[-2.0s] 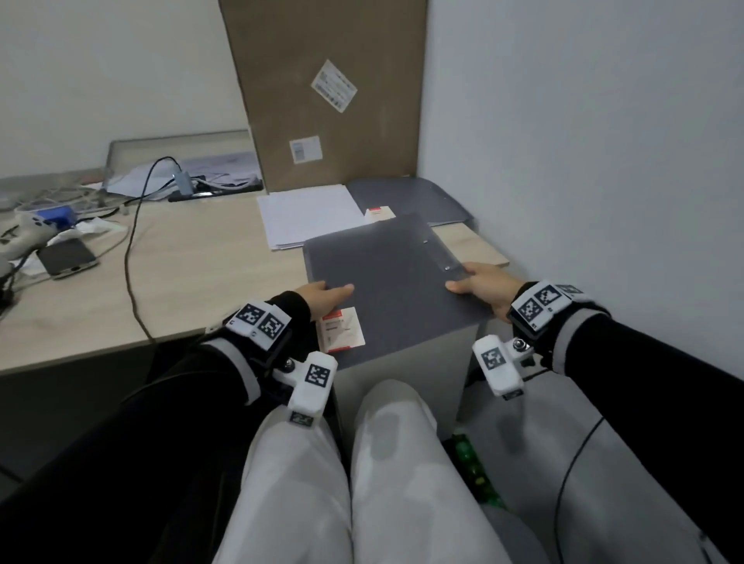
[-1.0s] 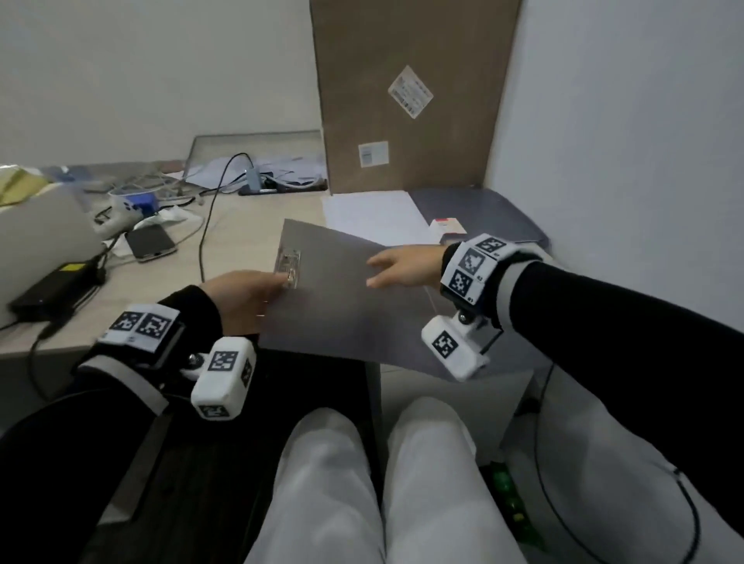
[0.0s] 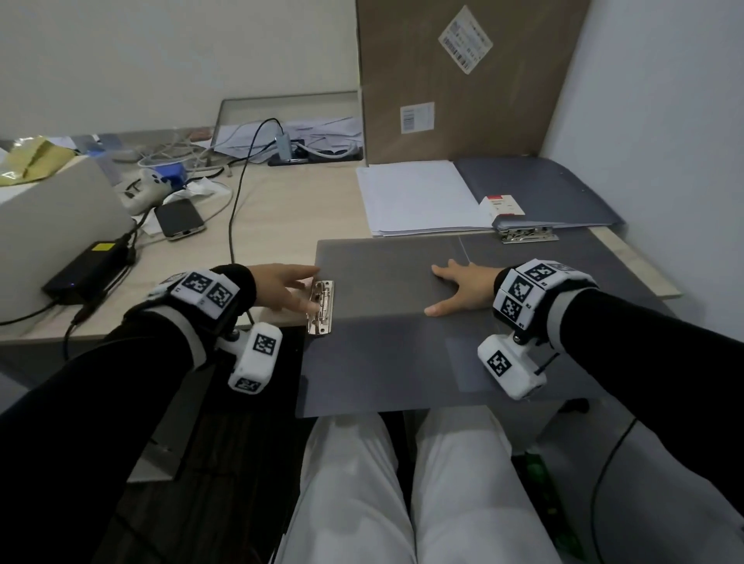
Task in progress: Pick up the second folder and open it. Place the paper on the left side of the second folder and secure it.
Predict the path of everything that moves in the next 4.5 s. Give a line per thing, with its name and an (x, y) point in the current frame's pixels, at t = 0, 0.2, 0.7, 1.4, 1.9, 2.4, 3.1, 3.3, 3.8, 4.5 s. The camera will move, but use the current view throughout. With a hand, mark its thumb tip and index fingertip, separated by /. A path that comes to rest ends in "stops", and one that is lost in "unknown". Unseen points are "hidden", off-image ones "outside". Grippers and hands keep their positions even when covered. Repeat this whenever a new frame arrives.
gray plastic clip folder: (471, 323) (470, 324) (471, 326) (487, 331) (476, 344) (475, 341) (470, 337) stops
stack of blank white paper: (418, 197) (418, 197) (418, 197) (418, 197) (418, 197) (418, 197) (418, 197) (418, 197) (416, 191) (409, 152)
left hand: (323, 317)/(321, 272) (321, 280)/(325, 282) (319, 254)/(323, 260) (471, 245)/(468, 238) (479, 288)/(484, 251) (479, 288)/(487, 251) (458, 246)/(451, 222) (400, 213)/(389, 200) (393, 201)/(377, 208) (365, 175)/(361, 162)
right hand: (426, 311)/(435, 264) (425, 312)/(435, 265) (424, 312)/(434, 266) (526, 294)/(536, 262) (496, 258)/(502, 231) (526, 228)/(523, 222) (519, 216)/(515, 207) (461, 208)/(461, 199) (448, 216)/(451, 216) (444, 152)/(465, 155)

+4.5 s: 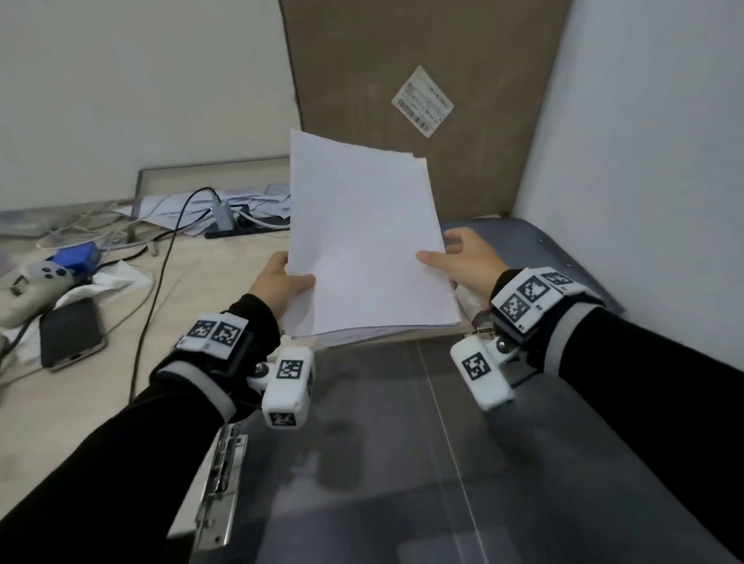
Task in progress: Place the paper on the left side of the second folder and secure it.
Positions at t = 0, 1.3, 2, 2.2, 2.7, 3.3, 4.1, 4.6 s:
stack of blank white paper: (366, 242) (346, 270) (344, 285) (341, 285) (340, 268) (343, 312) (338, 439) (332, 441)
left hand: (311, 277)/(306, 258) (287, 292)/(293, 263) (284, 304)/(288, 267) (293, 304)/(293, 280) (302, 317)/(298, 297) (279, 355)/(279, 355) (193, 526)/(205, 467) (181, 533)/(206, 466)
right hand: (408, 249)/(434, 242) (412, 225)/(417, 208) (448, 123)/(432, 140) (482, 49)/(420, 129) (395, 303)/(398, 278) (412, 360)/(412, 348) (425, 507)/(430, 472) (416, 518)/(424, 482)

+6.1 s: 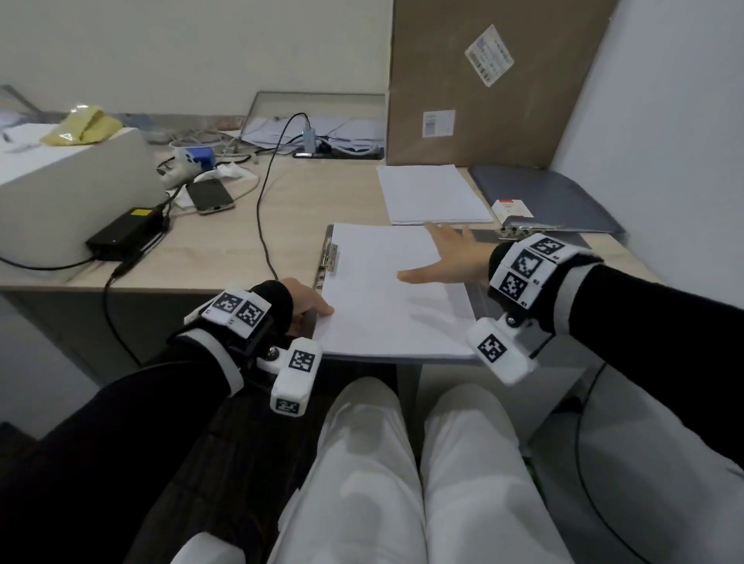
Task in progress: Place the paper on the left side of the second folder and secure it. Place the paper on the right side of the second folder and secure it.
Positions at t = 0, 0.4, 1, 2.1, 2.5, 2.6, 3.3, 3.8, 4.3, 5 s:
stack of blank white paper: (389, 291) (383, 294) (385, 296) (393, 318) stops
white paper stack with a corner mark: (431, 193) (431, 193) (431, 193) (431, 193) (431, 193) (431, 193) (429, 161) (428, 124) (413, 154) (416, 147)
left hand: (329, 316)/(317, 315) (327, 303)/(314, 313) (334, 226)/(329, 237) (330, 270)/(313, 241) (386, 202)/(382, 207) (397, 201)/(387, 208) (388, 175)/(390, 175) (378, 175)/(382, 162) (378, 198)/(371, 196) (352, 14)/(358, 55)
right hand: (399, 276)/(433, 226) (365, 315)/(388, 258) (365, 315)/(388, 257) (384, 261)/(396, 252) (463, 207)/(464, 203) (461, 204)/(464, 197) (461, 181)/(463, 189) (476, 143)/(468, 132) (439, 190)/(439, 182) (435, 195)/(431, 179)

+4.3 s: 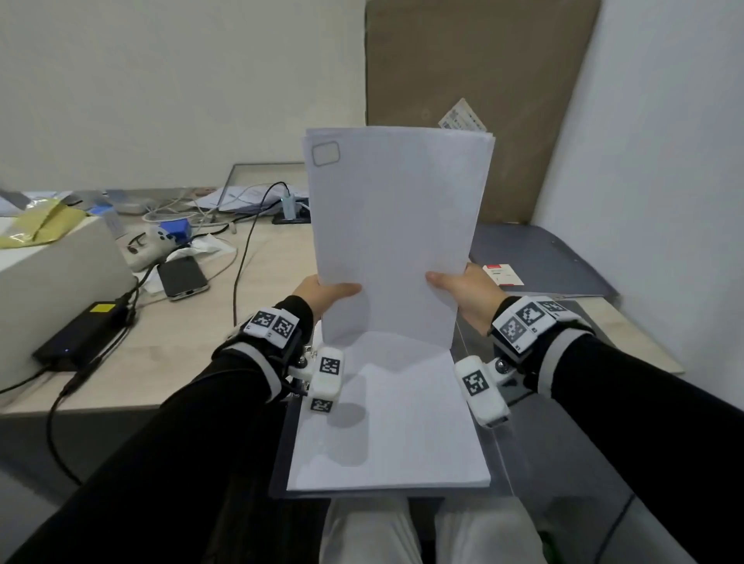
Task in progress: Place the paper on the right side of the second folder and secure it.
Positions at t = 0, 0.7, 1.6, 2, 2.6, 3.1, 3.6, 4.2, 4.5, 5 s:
white paper stack with a corner mark: (395, 238) (398, 236) (402, 234) (519, 303) (579, 414) (578, 397) (575, 391) (590, 397) (587, 398) (563, 398)
left hand: (361, 288)/(354, 280) (322, 119)/(331, 150) (370, 268)/(362, 258) (449, 307)/(446, 303) (497, 408)/(491, 396) (499, 388)/(488, 380) (502, 364)/(484, 352) (571, 502)/(561, 389) (580, 471)/(557, 374) (545, 298)/(544, 290)
right hand: (426, 279)/(424, 267) (422, 284)/(416, 267) (438, 295)/(437, 286) (562, 338)/(564, 336) (661, 423)/(665, 424) (650, 395)/(666, 398) (646, 373)/(634, 359) (646, 383)/(647, 367) (630, 374)/(638, 348) (550, 342)/(566, 318)

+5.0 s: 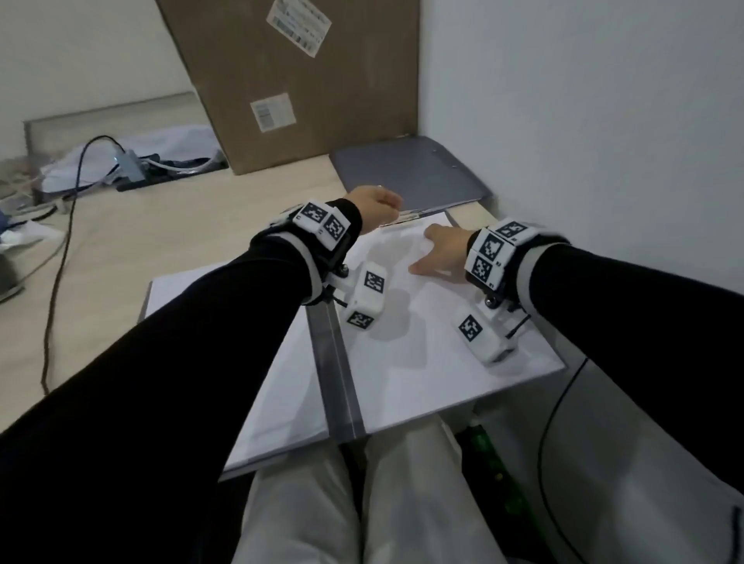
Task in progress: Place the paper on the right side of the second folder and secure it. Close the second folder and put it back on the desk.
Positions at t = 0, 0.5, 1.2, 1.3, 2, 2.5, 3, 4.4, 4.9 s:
gray plastic clip folder: (328, 343) (328, 343) (328, 343) (328, 343) (328, 343) (328, 343) (328, 343) (355, 323) (432, 322)
white paper stack with a corner mark: (424, 320) (420, 323) (416, 324) (416, 323) (415, 321) (415, 323) (443, 335) (443, 335) hidden
left hand: (397, 216)/(401, 207) (424, 194)/(424, 189) (354, 229)/(358, 226) (347, 235)/(356, 223) (355, 221)/(350, 217) (353, 235)/(359, 227) (214, 257)/(206, 232) (267, 239)/(289, 262) (362, 340)/(370, 364)
right hand: (409, 263)/(431, 233) (408, 264)/(428, 242) (410, 263)/(430, 243) (408, 264)/(430, 244) (402, 269)/(430, 256) (410, 268)/(438, 255) (313, 273)/(326, 235) (385, 170)/(383, 190) (533, 306)/(520, 310)

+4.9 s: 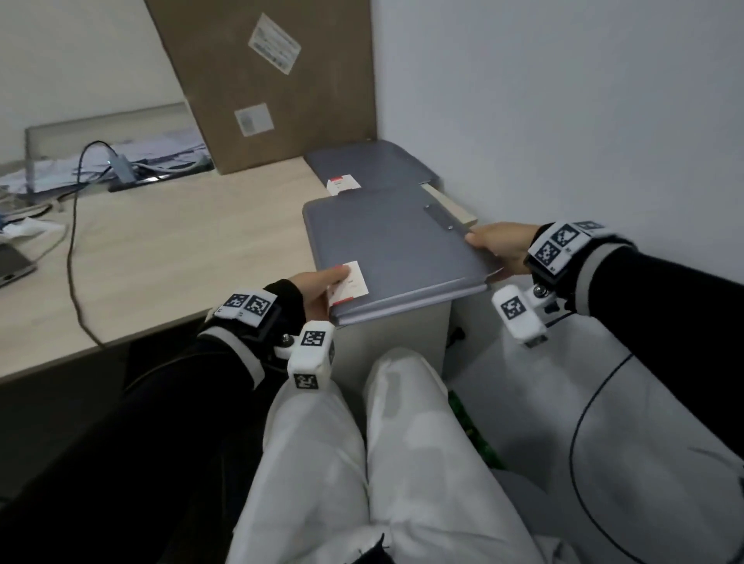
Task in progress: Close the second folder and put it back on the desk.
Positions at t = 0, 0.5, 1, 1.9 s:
gray plastic clip folder: (395, 250) (357, 188) (352, 158) (363, 164)
left hand: (345, 271)/(353, 284) (305, 212)/(304, 221) (315, 183)/(320, 179) (342, 167)/(321, 169)
right hand: (465, 236)/(459, 246) (439, 192)/(424, 195) (404, 140)/(408, 159) (370, 173)/(382, 160)

